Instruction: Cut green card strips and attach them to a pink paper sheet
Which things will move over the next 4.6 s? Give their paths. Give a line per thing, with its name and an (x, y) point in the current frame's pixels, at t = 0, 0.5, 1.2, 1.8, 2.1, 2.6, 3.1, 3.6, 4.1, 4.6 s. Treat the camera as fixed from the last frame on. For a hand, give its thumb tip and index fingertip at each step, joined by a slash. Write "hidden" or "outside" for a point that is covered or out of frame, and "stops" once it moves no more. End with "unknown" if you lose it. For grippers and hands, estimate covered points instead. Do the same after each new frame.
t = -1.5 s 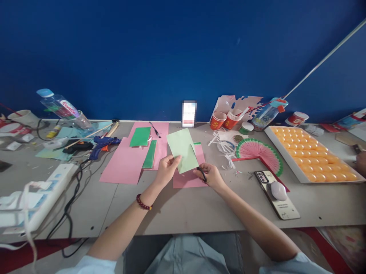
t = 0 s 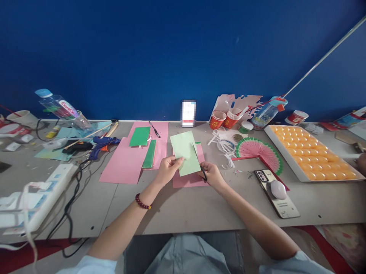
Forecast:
light green card sheet: (186, 154) (186, 154) (185, 155) (186, 158) (187, 159) stops
left hand: (185, 159)/(178, 168) (185, 159)/(177, 168) (185, 158)/(178, 168) (186, 161)/(181, 169) (187, 161)/(185, 167) (187, 161)/(185, 167) (187, 162)/(185, 168) stops

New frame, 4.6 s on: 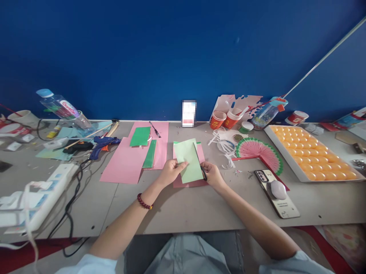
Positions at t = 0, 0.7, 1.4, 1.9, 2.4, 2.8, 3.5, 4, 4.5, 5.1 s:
light green card sheet: (189, 161) (189, 161) (189, 162) (190, 163) (190, 164) (190, 164) (148, 146) (153, 147) stops
black-handled scissors: (202, 168) (202, 168) (202, 167) (202, 167) (202, 167) (203, 166) (213, 156) (214, 157) (212, 157) (209, 157)
left hand: (189, 164)/(187, 170) (189, 164)/(185, 172) (190, 165)/(182, 174) (191, 165)/(185, 174) (192, 167)/(182, 175) (192, 166)/(186, 174) (151, 145)/(155, 151) (178, 153)/(181, 153) (190, 172)/(193, 167) (193, 174)/(195, 168)
right hand: (197, 173)/(199, 172) (198, 172)/(200, 171) (197, 172)/(200, 171) (198, 172)/(200, 171) (197, 172)/(199, 171) (196, 169)/(201, 170) (207, 157)/(216, 161) (211, 158)/(218, 159) (211, 160)/(216, 161) (205, 163)/(202, 163)

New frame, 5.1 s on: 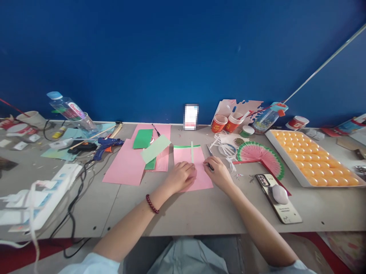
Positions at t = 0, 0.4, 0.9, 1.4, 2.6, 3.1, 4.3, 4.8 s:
narrow light green card strip: (192, 151) (191, 155) (191, 156) (190, 155) (196, 158) (196, 158) (196, 165) (198, 165)
thin double-sided tape roll: (228, 150) (228, 150) (227, 150) (229, 141) (230, 153) (202, 165) (204, 164) (201, 169)
left hand: (194, 177)/(197, 171) (188, 172)/(191, 174) (187, 170)/(187, 170) (186, 168)/(187, 169) (184, 167)/(189, 168) (192, 166)/(191, 165) (192, 168)/(193, 170) (193, 170)/(194, 171)
right hand: (207, 165)/(203, 166) (227, 157)/(223, 151) (226, 156)/(224, 154) (236, 148)/(234, 145) (241, 146)/(236, 152) (210, 165)/(206, 168) (198, 171)/(201, 166) (199, 172)/(198, 170)

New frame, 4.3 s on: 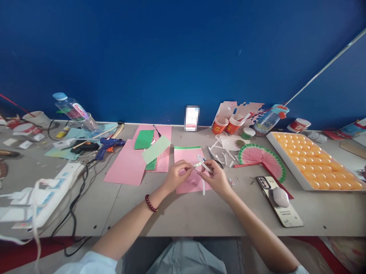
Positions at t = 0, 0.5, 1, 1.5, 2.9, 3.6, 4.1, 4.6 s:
narrow light green card strip: (196, 165) (195, 166) (198, 165) (196, 164) (194, 183) (195, 184) (194, 183) (193, 160)
thin double-sided tape roll: (205, 165) (201, 170) (218, 160) (242, 149) (208, 157) (207, 159) (209, 160) (215, 165)
left hand: (192, 169)/(194, 171) (193, 171)/(195, 172) (188, 164)/(189, 164) (185, 164)/(187, 159) (194, 175)/(199, 162) (191, 173)/(199, 168) (194, 172)/(198, 166) (188, 155)/(185, 149)
right hand: (199, 172)/(202, 167) (199, 173)/(199, 171) (219, 161)/(217, 161) (239, 152)/(240, 146) (205, 169)/(202, 167) (204, 169)/(200, 168) (206, 168)/(202, 169) (215, 151)/(216, 153)

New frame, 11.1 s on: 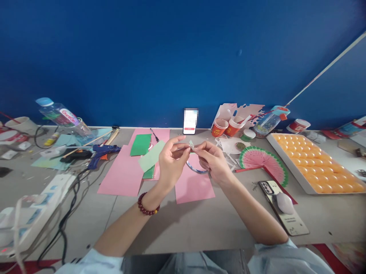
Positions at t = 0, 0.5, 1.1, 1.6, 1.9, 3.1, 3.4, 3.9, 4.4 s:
right hand: (195, 148)/(200, 153) (195, 149)/(199, 153) (195, 148)/(199, 153) (193, 149)/(197, 153) (192, 149)/(195, 153) (193, 146)/(193, 151) (191, 147)/(192, 151) (191, 149)/(195, 144) (191, 149)/(189, 148)

